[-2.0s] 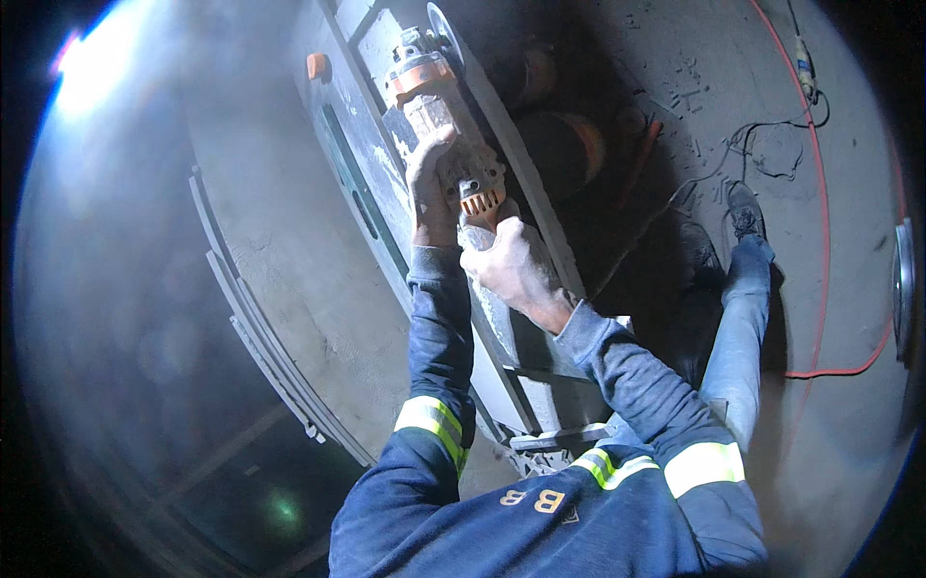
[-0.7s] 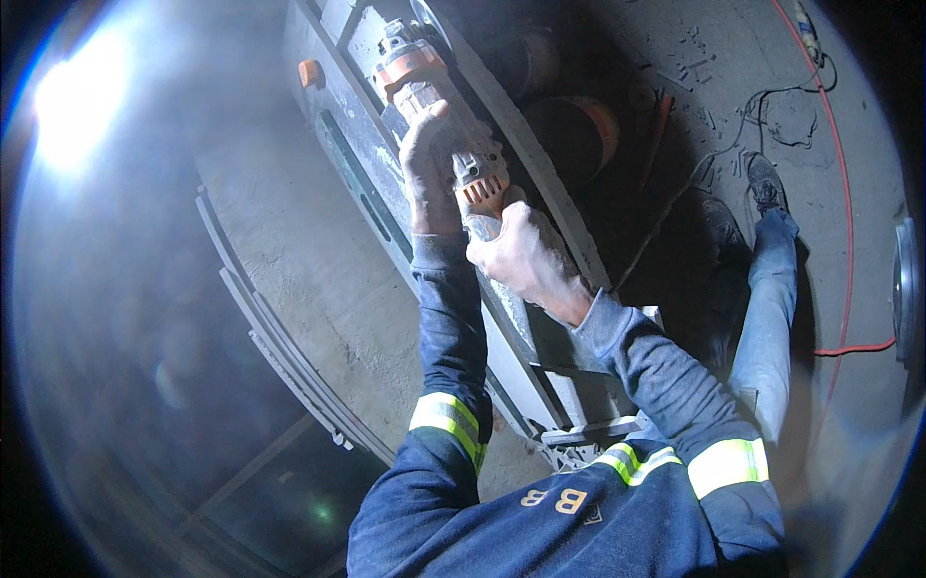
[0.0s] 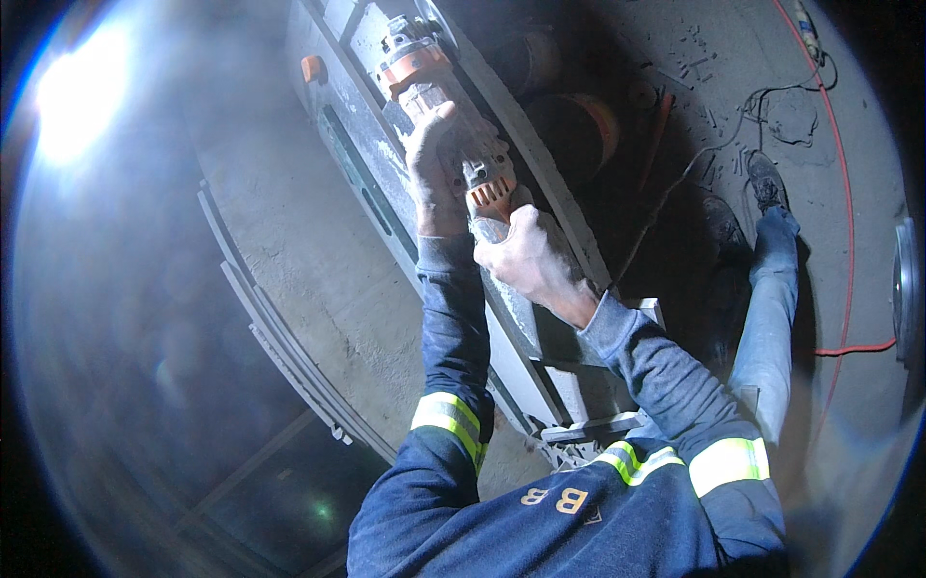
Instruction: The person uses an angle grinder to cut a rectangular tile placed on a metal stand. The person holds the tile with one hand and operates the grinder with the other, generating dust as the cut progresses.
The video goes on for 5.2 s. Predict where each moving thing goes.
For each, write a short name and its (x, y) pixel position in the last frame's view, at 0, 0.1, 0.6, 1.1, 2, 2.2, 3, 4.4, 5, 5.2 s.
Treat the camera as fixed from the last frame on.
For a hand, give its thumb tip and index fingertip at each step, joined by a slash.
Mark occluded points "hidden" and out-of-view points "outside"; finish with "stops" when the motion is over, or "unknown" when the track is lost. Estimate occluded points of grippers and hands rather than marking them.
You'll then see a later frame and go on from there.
left hand: (441, 115)/(451, 104) (438, 119)/(452, 108) (434, 112)/(443, 102) (442, 118)/(449, 106) (442, 111)/(448, 100) (437, 115)/(446, 105) (445, 131)/(457, 116) (451, 126)/(468, 113) (442, 113)/(449, 103) (443, 120)/(451, 109)
right hand: (482, 243)/(504, 228) (481, 246)/(504, 231) (479, 238)/(500, 230) (483, 247)/(506, 235) (482, 243)/(503, 225) (482, 242)/(502, 224) (490, 262)/(517, 243) (489, 259)/(509, 245) (484, 238)/(499, 229) (485, 250)/(501, 240)

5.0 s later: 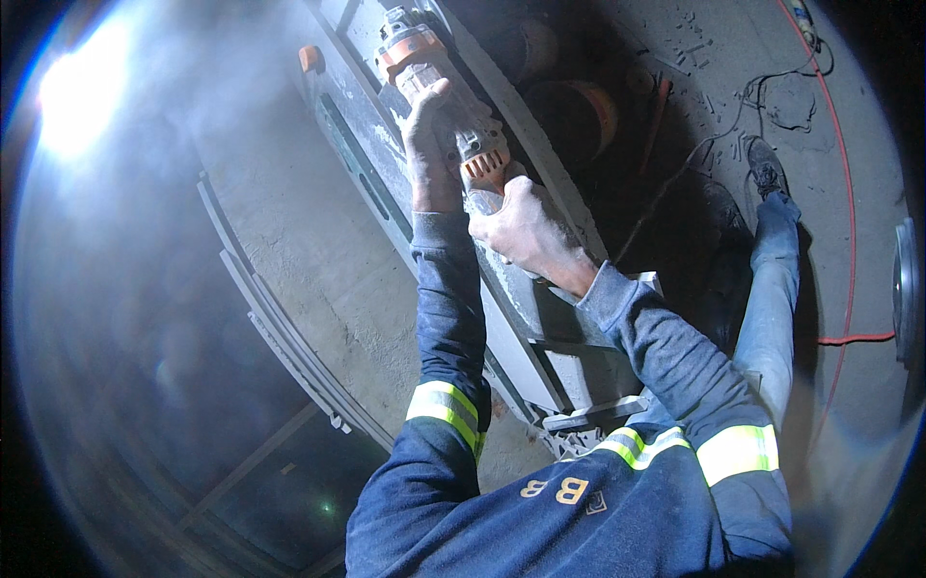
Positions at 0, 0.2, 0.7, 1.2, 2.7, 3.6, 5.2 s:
left hand: (434, 92)/(442, 83) (436, 99)/(444, 89) (444, 104)/(453, 96) (433, 94)/(442, 85) (437, 100)/(440, 89) (446, 109)/(464, 97) (437, 112)/(454, 97)
right hand: (479, 217)/(495, 209) (481, 230)/(497, 220) (486, 239)/(508, 218) (476, 220)/(498, 203) (479, 228)/(498, 211) (488, 235)/(504, 224) (485, 240)/(507, 220)

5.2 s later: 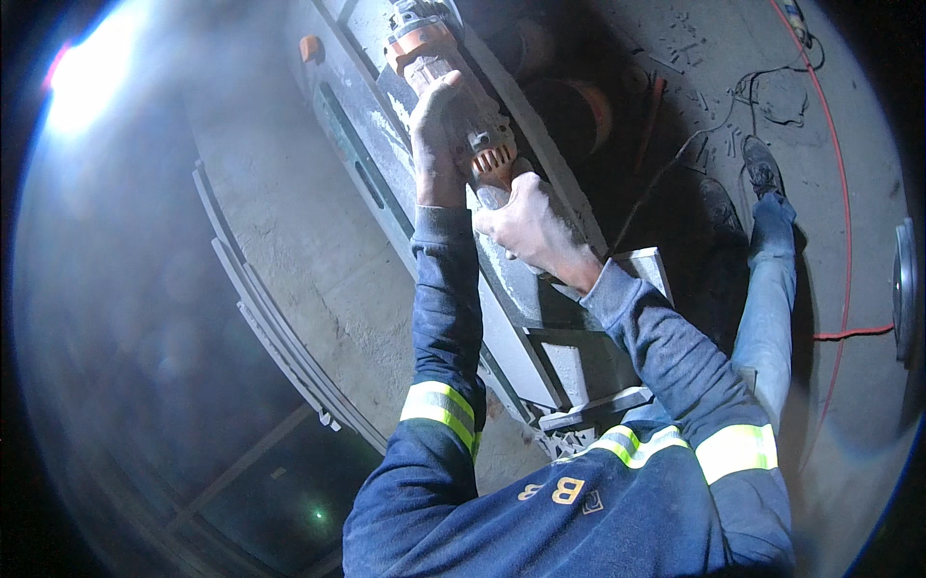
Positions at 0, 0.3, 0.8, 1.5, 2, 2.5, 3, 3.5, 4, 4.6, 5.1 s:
orange and grey corded angle grinder: (467, 116) (473, 123) (469, 111) (476, 123) (469, 113) (478, 125) (471, 118) (476, 127) (476, 129) (475, 127) (477, 134)
left hand: (438, 86)/(455, 75) (444, 95)/(458, 82) (442, 82)/(454, 73) (448, 100)/(467, 87) (443, 86)/(455, 77) (450, 99)/(466, 86) (448, 88)/(459, 79) (453, 98)/(463, 85) (450, 104)/(463, 89) (451, 99)/(468, 89) (454, 105)/(468, 94)
right hand: (483, 216)/(505, 199) (489, 227)/(512, 208) (479, 212)/(503, 197) (492, 227)/(515, 210) (480, 213)/(502, 198) (486, 233)/(512, 217) (482, 216)/(501, 204) (492, 231)/(512, 220) (491, 233)/(508, 223) (491, 226)/(506, 218) (494, 234)/(515, 221)

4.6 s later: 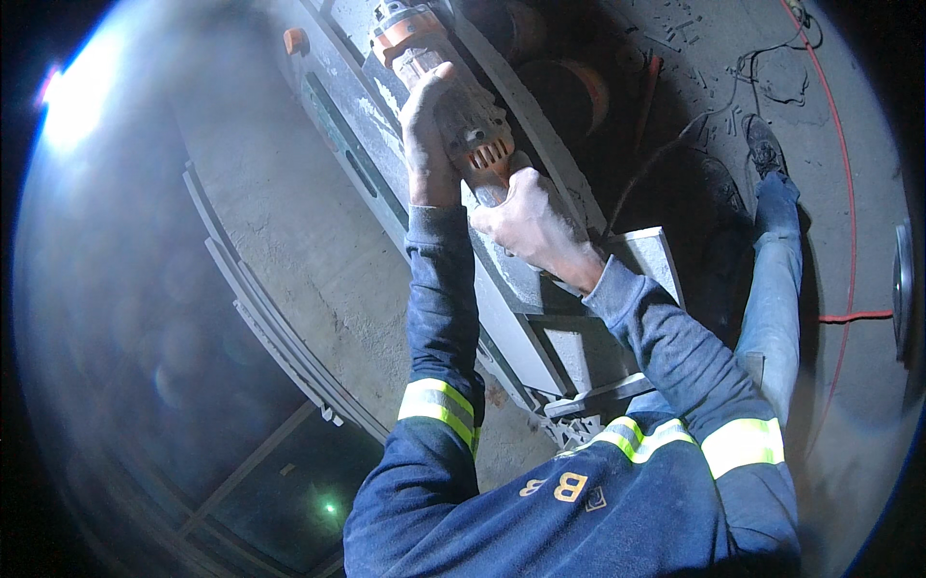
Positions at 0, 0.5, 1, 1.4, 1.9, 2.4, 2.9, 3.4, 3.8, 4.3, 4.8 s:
orange and grey corded angle grinder: (460, 108) (463, 116) (460, 106) (466, 116) (467, 115) (466, 118) (474, 127) (466, 115) (472, 122) stops
left hand: (432, 80)/(451, 70) (436, 87)/(451, 75) (435, 77)/(452, 69) (442, 89)/(456, 80) (443, 86)/(459, 78) (445, 89)/(457, 84) (455, 97)/(465, 92) (445, 85)/(457, 84) (452, 94)/(463, 88) stops
right hand: (483, 211)/(499, 202) (486, 219)/(508, 205) (476, 211)/(500, 192) (484, 224)/(510, 203) (486, 217)/(511, 204) (483, 225)/(508, 211) (492, 231)/(519, 231) (482, 215)/(510, 217) (487, 228)/(515, 218) (488, 223)/(515, 206) (493, 232)/(517, 211)

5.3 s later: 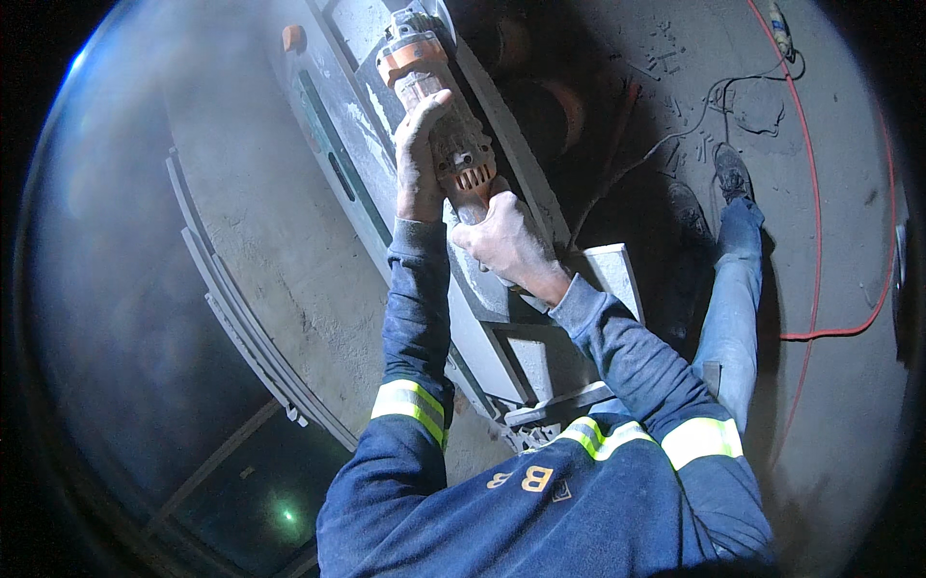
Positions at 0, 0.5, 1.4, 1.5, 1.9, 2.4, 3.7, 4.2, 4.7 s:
orange and grey corded angle grinder: (451, 131) (457, 137) (461, 138) (461, 141) (456, 138) (459, 143) (454, 137) (463, 148) (456, 139)
left hand: (434, 102)/(448, 97) (442, 109)/(447, 101) (442, 115)/(457, 109) (443, 115)/(457, 108) (440, 112)/(453, 107) (441, 117)/(453, 112) (435, 112)/(448, 106) (442, 121)/(458, 111) (439, 112)/(452, 105)
right hand: (457, 232)/(486, 213) (464, 239)/(483, 236) (468, 245)/(488, 228) (467, 249)/(484, 235) (464, 241)/(488, 222) (465, 249)/(487, 232) (460, 238)/(482, 223) (472, 251)/(496, 236) (458, 240)/(486, 231)

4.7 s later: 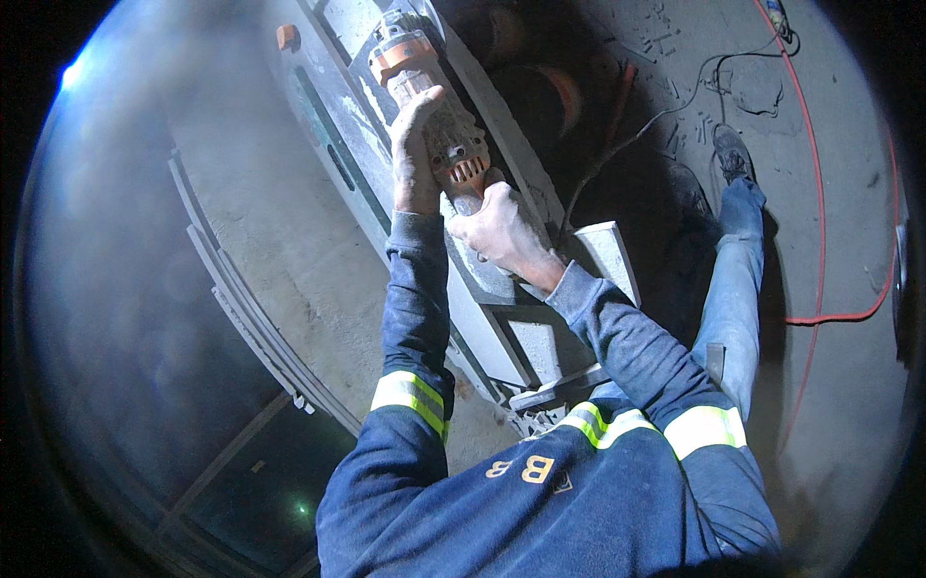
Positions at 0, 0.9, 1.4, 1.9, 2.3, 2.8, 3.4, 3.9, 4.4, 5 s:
orange and grey corded angle grinder: (446, 126) (377, 199) (419, 249) (431, 312) (448, 208) (446, 118) (433, 133) (443, 123) stops
left hand: (427, 101)/(440, 93) (328, 184)/(354, 153) (364, 241)/(405, 201) (401, 292)/(432, 265) (425, 183)/(434, 172) (420, 95)/(435, 85) (419, 97)/(434, 93) (426, 96)/(436, 91) stops
right hand: (452, 224)/(480, 215) (536, 379)/(551, 355) (561, 434)/(562, 427) (569, 400)/(555, 388) (484, 302)/(507, 237) (457, 211)/(484, 201) (445, 213)/(474, 197) (439, 217)/(474, 202) (440, 221)/(471, 209) (444, 217)/(469, 210)

